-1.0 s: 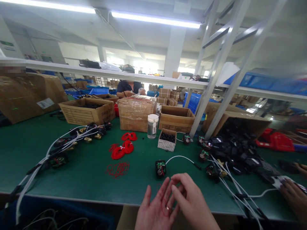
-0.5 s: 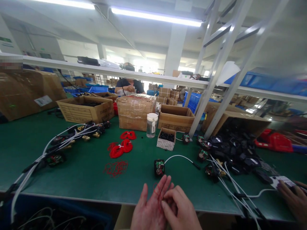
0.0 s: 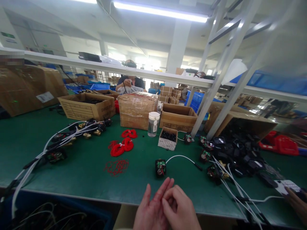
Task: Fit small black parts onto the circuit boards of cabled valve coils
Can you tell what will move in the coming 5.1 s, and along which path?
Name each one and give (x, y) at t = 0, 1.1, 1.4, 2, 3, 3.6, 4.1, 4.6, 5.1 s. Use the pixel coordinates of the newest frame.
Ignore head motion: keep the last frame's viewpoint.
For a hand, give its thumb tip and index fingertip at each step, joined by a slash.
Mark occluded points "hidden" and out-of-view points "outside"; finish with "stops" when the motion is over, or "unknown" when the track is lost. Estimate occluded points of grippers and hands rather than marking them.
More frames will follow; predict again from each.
thin red rubber sealing ring: (157, 210) (153, 211) (152, 211) (155, 213) (162, 180) (162, 173) (161, 171) (160, 164) hidden
left hand: (152, 184)/(170, 179) (152, 183)/(170, 182) (152, 184)/(169, 182) (158, 182)/(179, 193) (162, 181)/(161, 184) (159, 175)/(160, 172) (159, 171)/(160, 172) (156, 163)/(157, 165) (156, 161)/(158, 163)
right hand: (166, 202)/(164, 205) (154, 223)/(161, 221) (160, 212)/(164, 212) (166, 206)/(158, 208) (167, 182)/(165, 185) (168, 172)/(166, 175) (166, 170)/(164, 173) (165, 164)/(164, 166) (165, 160)/(162, 163)

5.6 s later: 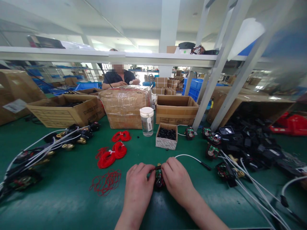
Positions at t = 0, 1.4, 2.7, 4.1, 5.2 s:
left hand: (153, 171)/(155, 171) (152, 170)/(156, 171) (154, 170)/(155, 171) (152, 172)/(155, 170) (153, 185)/(154, 169)
right hand: (164, 168)/(163, 174) (164, 168)/(163, 167) (163, 169)/(162, 167) (165, 170)/(162, 167) (168, 186)/(162, 166)

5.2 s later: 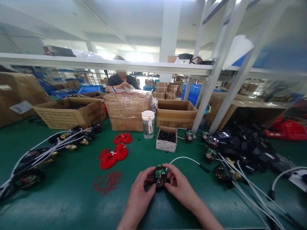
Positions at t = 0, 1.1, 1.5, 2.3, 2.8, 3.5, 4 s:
left hand: (153, 185)/(155, 170) (159, 186)/(156, 170) (158, 186)/(156, 170) (158, 187)/(156, 169) (152, 182)/(155, 170) (155, 172)/(154, 171) (155, 184)/(154, 174)
right hand: (168, 186)/(162, 167) (169, 185)/(162, 168) (169, 183)/(162, 168) (170, 177)/(162, 168) (165, 170)/(163, 168) (167, 176)/(163, 167) (169, 186)/(163, 167)

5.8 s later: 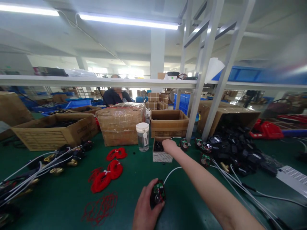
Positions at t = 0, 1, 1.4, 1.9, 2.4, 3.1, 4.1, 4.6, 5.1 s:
small black plastic part: hidden (171, 193) (168, 195) (165, 197) (167, 196) hidden hidden hidden hidden
right hand: (160, 148)/(162, 145) (173, 196)/(169, 191) (172, 194)/(171, 195) (164, 200)/(165, 197) (167, 201)/(166, 195) (168, 196)/(166, 193) (163, 196)/(161, 190) (164, 196)/(164, 196) (167, 193)/(163, 198)

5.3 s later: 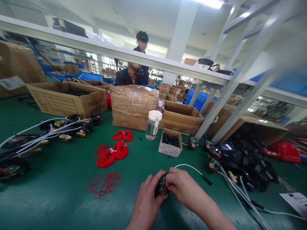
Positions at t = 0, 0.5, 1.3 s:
right hand: (172, 185)/(169, 194) (172, 189)/(170, 187) (168, 187)/(167, 186)

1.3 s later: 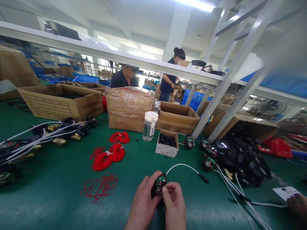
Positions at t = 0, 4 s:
black valve coil with green circuit board and white cable: (160, 185) (182, 168)
left hand: (156, 196)/(160, 174) (180, 174)/(181, 159)
right hand: (164, 187)/(164, 187) (216, 192)/(209, 183)

